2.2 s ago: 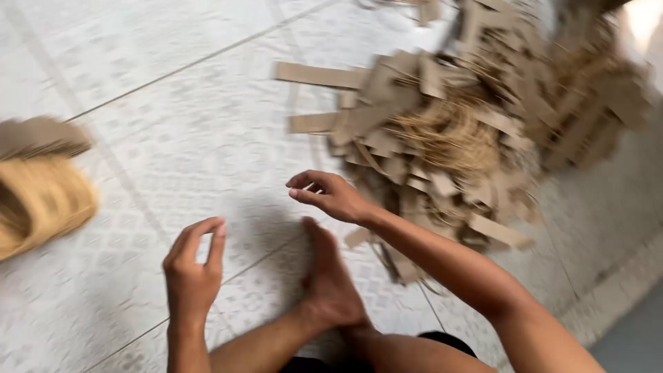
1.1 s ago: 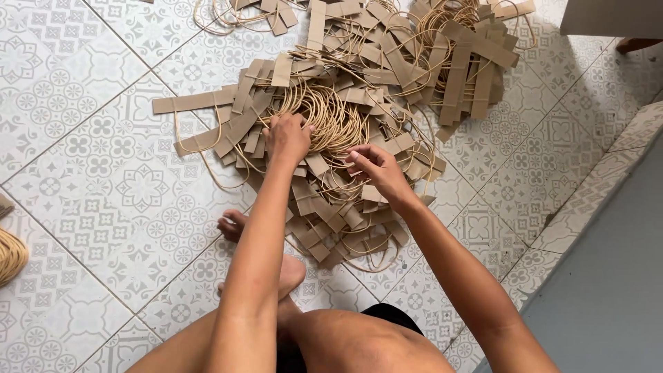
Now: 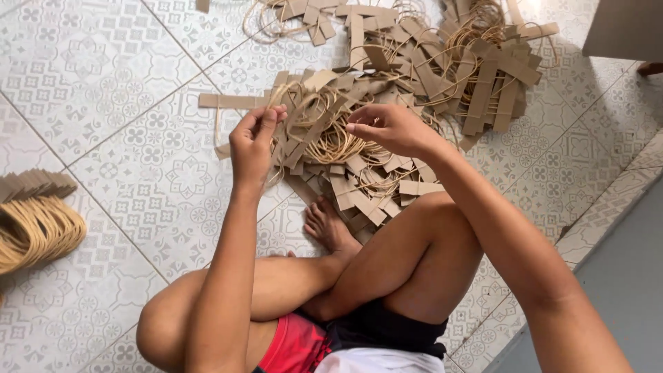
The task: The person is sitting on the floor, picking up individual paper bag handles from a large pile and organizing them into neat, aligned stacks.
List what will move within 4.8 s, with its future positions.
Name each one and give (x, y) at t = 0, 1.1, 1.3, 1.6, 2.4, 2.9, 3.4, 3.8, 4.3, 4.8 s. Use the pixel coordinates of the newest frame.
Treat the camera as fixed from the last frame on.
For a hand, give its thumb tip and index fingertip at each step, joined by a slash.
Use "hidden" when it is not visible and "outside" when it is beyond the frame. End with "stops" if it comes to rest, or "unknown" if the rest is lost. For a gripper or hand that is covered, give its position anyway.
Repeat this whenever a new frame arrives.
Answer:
bunch of paper bag handles: (290, 109) (224, 191) (202, 190) (223, 191) (246, 187) (236, 189) (241, 193) (210, 191) (200, 206) (191, 204)
brown paper bag handle: (224, 151) (224, 151) (224, 151) (224, 151) (224, 151) (224, 151) (224, 151) (224, 151) (224, 151) (239, 166)
left hand: (272, 109)/(281, 110) (199, 180)/(213, 170) (176, 176)/(202, 167) (219, 175)/(226, 165) (238, 168)/(250, 171) (226, 172)/(235, 168) (226, 176)/(234, 166) (194, 182)/(195, 169) (158, 193)/(195, 177) (137, 196)/(189, 171)
right hand: (353, 130)/(352, 120) (295, 168)/(294, 154) (297, 174)/(299, 156) (296, 164)/(302, 152) (251, 185)/(248, 162) (301, 146)/(303, 134) (332, 149)/(330, 137) (321, 154)/(318, 140) (281, 219)/(257, 195) (239, 182)/(233, 173)

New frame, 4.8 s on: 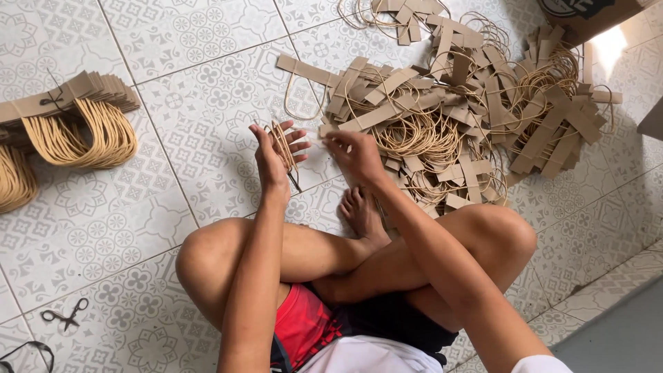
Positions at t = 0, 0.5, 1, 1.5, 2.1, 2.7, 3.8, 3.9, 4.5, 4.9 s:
bunch of paper bag handles: (284, 150) (322, 150) (325, 153) (340, 164) (313, 127) (320, 128) (326, 124) (331, 125) (298, 115) (331, 117)
left hand: (249, 126)/(290, 122) (325, 138)/(328, 136) (328, 141)/(331, 137) (332, 146)/(335, 150) (311, 132)/(311, 123) (318, 120)/(321, 121) (319, 134)/(327, 136) (329, 137)/(336, 141) (319, 122)/(320, 114) (334, 122)/(338, 132)
right hand: (325, 146)/(324, 137) (335, 151)/(333, 136) (385, 114)/(382, 108) (383, 100)/(390, 85) (396, 84)/(390, 83) (421, 63)/(412, 56) (369, 100)/(367, 88) (361, 91)/(361, 87) (374, 76)/(364, 76) (336, 116)/(333, 109)

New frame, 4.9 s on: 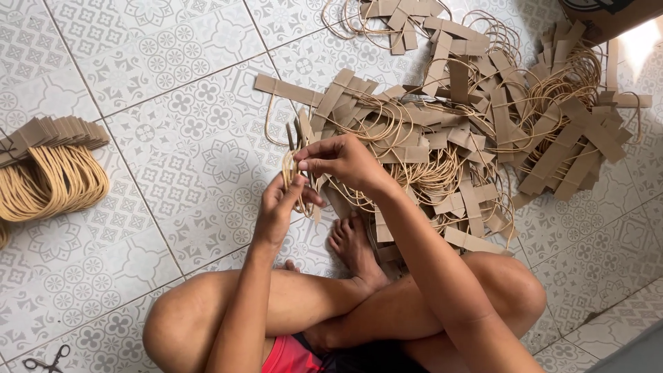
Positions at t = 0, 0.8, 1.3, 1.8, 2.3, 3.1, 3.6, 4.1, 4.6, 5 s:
bunch of paper bag handles: (298, 166) (261, 172) (255, 169) (269, 169) (306, 183) (301, 178) (304, 174) (294, 170) (293, 173) (306, 175)
brown paper bag handle: (286, 94) (298, 97) (272, 92) hidden hidden hidden hidden hidden hidden hidden
left hand: (299, 175)/(308, 180) (256, 157)/(268, 159) (254, 156)/(273, 159) (285, 163)/(297, 164) (314, 182)/(312, 189) (304, 178)/(315, 175) (306, 177)/(319, 179) (293, 175)/(306, 172) (292, 177)/(297, 172) (304, 188)/(307, 176)
right hand: (300, 170)/(298, 159) (304, 155)/(299, 138) (286, 121)/(288, 117) (286, 198)/(287, 185) (319, 225)/(317, 203) (371, 143)/(374, 130) (377, 139)/(373, 137) (399, 120)/(407, 103) (372, 144)/(367, 127) (322, 188)/(318, 173)

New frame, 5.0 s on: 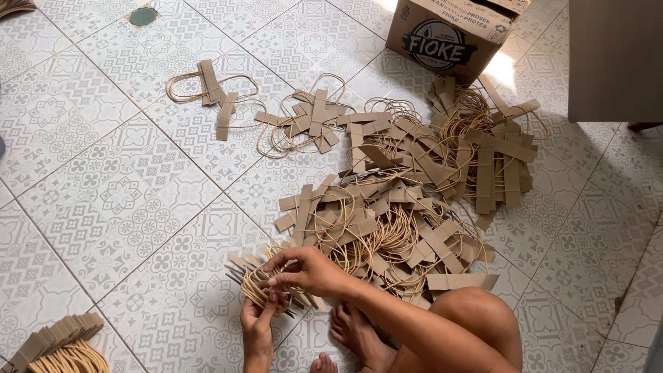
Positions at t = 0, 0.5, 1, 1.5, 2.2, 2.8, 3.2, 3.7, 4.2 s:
bunch of paper bag handles: (264, 282) (254, 288) (256, 287) (277, 295) (269, 298) (250, 305) (252, 304) (245, 307) (232, 315)
left hand: (273, 294)/(273, 283) (278, 293)/(272, 283) (276, 294)/(268, 286) (299, 301)/(292, 285) (252, 296)/(276, 291) (244, 300)/(256, 294) (241, 299)/(248, 288) (225, 302)/(232, 295) (210, 299)/(221, 295)
right hand: (273, 285)/(267, 274) (271, 277)/(262, 269) (289, 244)/(280, 239) (280, 251)/(271, 247) (261, 296)/(255, 273) (284, 316)/(271, 287) (292, 290)/(297, 284) (300, 287)/(288, 273) (294, 304)/(276, 307)

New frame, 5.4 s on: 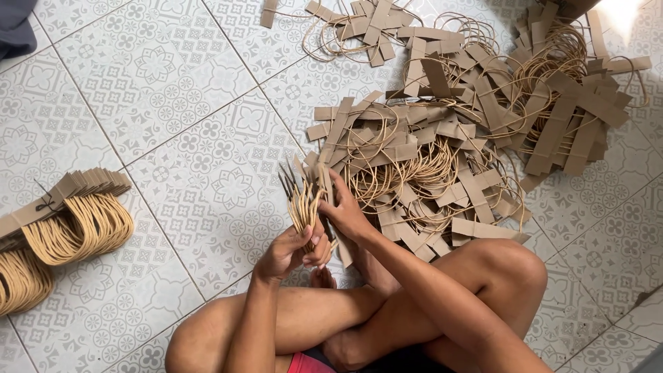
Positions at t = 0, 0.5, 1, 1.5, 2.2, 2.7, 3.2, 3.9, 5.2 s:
bunch of paper bag handles: (309, 205) (312, 212) (282, 207) (278, 201) (295, 194) (284, 197) (317, 218) (318, 235) (328, 227)
left hand: (309, 225)/(317, 240) (307, 230)/(313, 252) (279, 215)/(288, 224) (285, 209)/(296, 206) (299, 210)/(308, 207) (295, 203)/(302, 200) (328, 239)/(332, 249) (338, 243)/(332, 260) (337, 262)/(332, 267)
right hand: (312, 201)/(323, 167) (312, 219)/(328, 156) (377, 155)/(360, 161) (351, 165)/(340, 151) (303, 217)/(308, 197) (317, 196)/(317, 189) (313, 209)/(324, 154) (306, 223)/(309, 186) (312, 215)/(316, 162)

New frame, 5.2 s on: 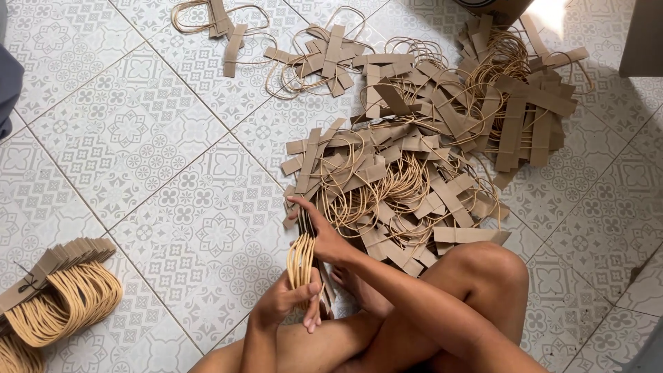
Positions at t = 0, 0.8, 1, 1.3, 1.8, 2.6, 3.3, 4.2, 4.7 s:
bunch of paper bag handles: (306, 257) (321, 231) (316, 232) (308, 231) (294, 229) (295, 225) (283, 227) (290, 221) (304, 224)
left hand: (318, 289)/(315, 295) (303, 254)/(298, 270) (272, 238)/(280, 266) (261, 232)/(267, 260) (248, 230)/(260, 255) (263, 231)/(277, 248) (244, 229)/(261, 243) (256, 230)/(269, 249) (274, 236)/(281, 257)
right hand: (290, 248)/(288, 198) (321, 198)/(320, 178) (321, 205)/(320, 168) (301, 219)/(315, 174) (289, 234)/(310, 172) (299, 235)/(308, 178) (303, 257)/(290, 194) (294, 247)/(305, 177) (300, 226)/(326, 169)

